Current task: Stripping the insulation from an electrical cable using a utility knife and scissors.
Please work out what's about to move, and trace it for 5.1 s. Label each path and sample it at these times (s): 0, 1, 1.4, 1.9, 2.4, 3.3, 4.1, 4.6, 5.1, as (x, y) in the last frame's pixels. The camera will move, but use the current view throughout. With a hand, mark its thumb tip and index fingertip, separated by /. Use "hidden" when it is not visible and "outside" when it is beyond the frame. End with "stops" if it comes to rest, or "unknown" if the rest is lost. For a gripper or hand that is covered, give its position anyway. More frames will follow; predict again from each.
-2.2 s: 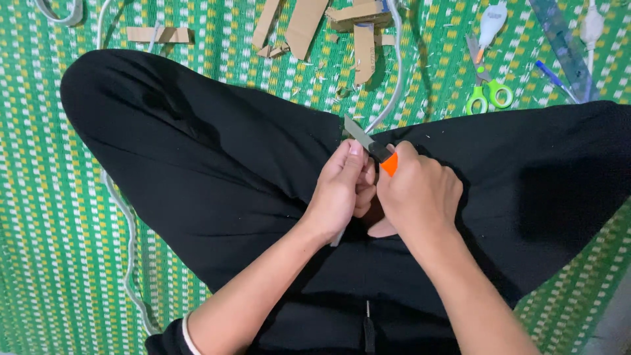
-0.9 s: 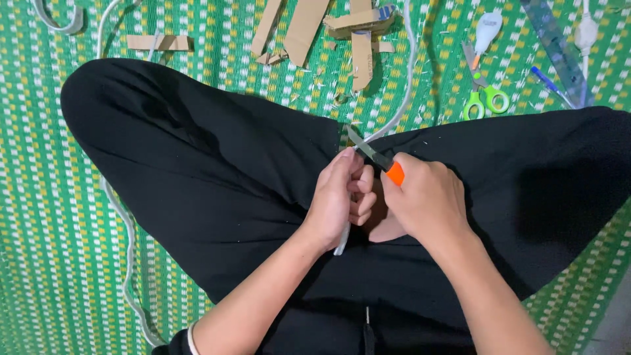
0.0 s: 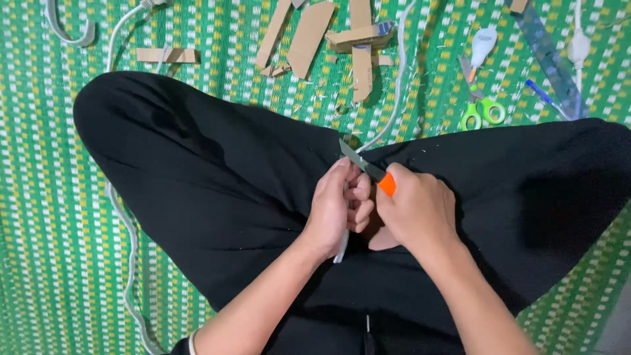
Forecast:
orange and black utility knife: (386, 183) (406, 165) (433, 144) (469, 100) (460, 92) (454, 72) (454, 78) (453, 77) (450, 81)
long grey-white electrical cable: (399, 89) (404, 80) (411, 73) (446, 59) (436, 57) (410, 17) (421, 15) (422, 18) (417, 17)
left hand: (347, 161)/(350, 178) (345, 163)/(355, 191) (347, 182)/(358, 193) (358, 220)/(357, 222) (447, 123)/(436, 97) (425, 69)/(423, 68) (419, 64)/(424, 60) (423, 59)/(411, 82) (423, 60)/(415, 76)
right hand: (392, 185)/(402, 198) (391, 156)/(400, 183) (419, 122)/(405, 140) (438, 88)/(427, 74) (426, 76)/(427, 69) (449, 83)/(454, 87) (454, 81)/(459, 77) (456, 71)/(466, 77) (449, 79)/(459, 79)

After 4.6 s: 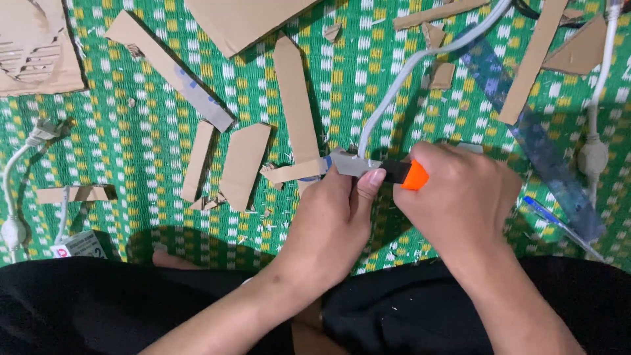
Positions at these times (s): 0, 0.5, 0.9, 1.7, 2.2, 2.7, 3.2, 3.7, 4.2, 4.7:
orange and black utility knife: (414, 176) (412, 178) (414, 180) (412, 177) (414, 178) (510, 134) (418, 176) (419, 177) (420, 174) (423, 172)
long grey-white electrical cable: (371, 122) (364, 124) (379, 129) (376, 122) (377, 124) (378, 135) (385, 122) (383, 123) (382, 122) (387, 119)
left hand: (376, 177)/(365, 193) (376, 181)/(369, 190) (379, 186)/(374, 181) (379, 176)/(352, 203) (376, 169)/(344, 182) (378, 168)/(339, 193) (355, 167)/(348, 171) (354, 171)/(347, 175) (353, 163)/(344, 177) (355, 166)/(343, 177)
right hand: (418, 167)/(428, 180) (411, 173)/(421, 179) (410, 181)/(419, 186) (417, 180)/(430, 189) (419, 185)/(431, 190) (505, 122)/(502, 156) (409, 170)/(420, 184) (424, 172)/(431, 182) (430, 177)/(438, 184) (432, 168)/(435, 168)

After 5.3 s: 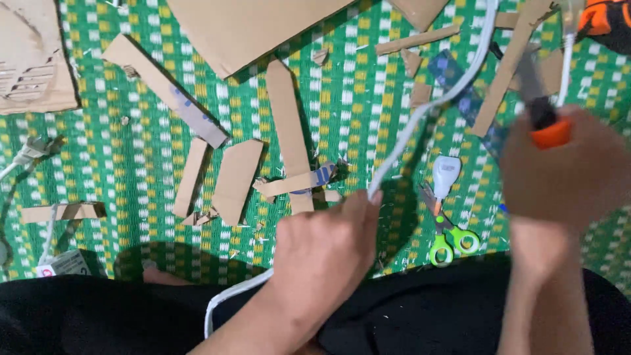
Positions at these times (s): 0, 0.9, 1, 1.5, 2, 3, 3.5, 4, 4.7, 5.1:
orange and black utility knife: (549, 131) (413, 192) (412, 192) (406, 195) (406, 188) (401, 188) (398, 186) (465, 136) (536, 219) outside
long grey-white electrical cable: (396, 151) (374, 128) (374, 129) (375, 127) (376, 126) (380, 126) (374, 125) (399, 176) (474, 209) outside
left hand: (369, 197)/(357, 219) (351, 189)/(347, 157) (350, 185)/(347, 149) (353, 186)/(351, 159) (355, 188)/(353, 157) (361, 193)/(362, 164) (359, 196)/(349, 207) (384, 233)/(387, 234) outside outside
right hand: (539, 110)/(548, 120) (403, 194)/(412, 199) (403, 192)/(411, 198) (398, 200)/(406, 204) (399, 185)/(413, 209) (405, 187)/(414, 203) (404, 183)/(412, 202) (463, 127)/(474, 138) (512, 178)/(473, 174) outside

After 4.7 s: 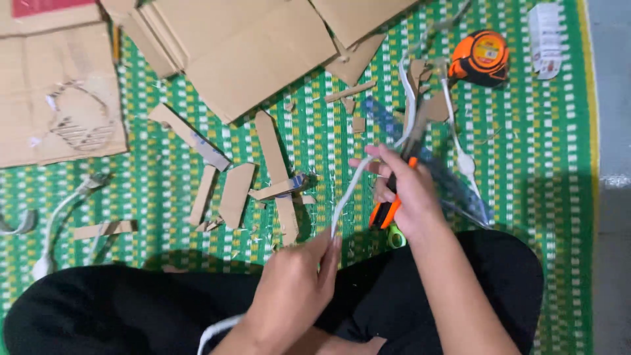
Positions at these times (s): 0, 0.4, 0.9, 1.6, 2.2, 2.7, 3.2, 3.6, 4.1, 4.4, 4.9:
orange and black utility knife: (403, 174) (397, 251) (395, 306) (387, 313) (381, 309) (375, 297) (373, 293) (377, 314) (373, 302) (370, 300) (371, 293)
long grey-white electrical cable: (362, 166) (354, 247) (355, 307) (358, 310) (345, 283) (343, 281) (335, 291) (337, 284) (337, 284) (338, 282) (333, 290)
left hand: (334, 247)/(332, 256) (330, 316)/(341, 282) (337, 309)/(357, 323) (351, 325)/(355, 334) (361, 319)/(338, 310) (358, 308)/(337, 316) (353, 300)/(335, 314) (358, 310)/(341, 310) (350, 311)/(335, 312) (350, 310)/(335, 312) (350, 297)/(331, 316)
right hand: (384, 151)/(370, 154) (369, 235)/(350, 231) (361, 297)/(346, 280) (373, 311)/(390, 339) (374, 305)/(396, 324) (377, 293)/(381, 291) (378, 292)/(381, 287) (383, 312)/(393, 333) (376, 307)/(387, 314) (377, 298)/(384, 306) (378, 294)/(381, 286)

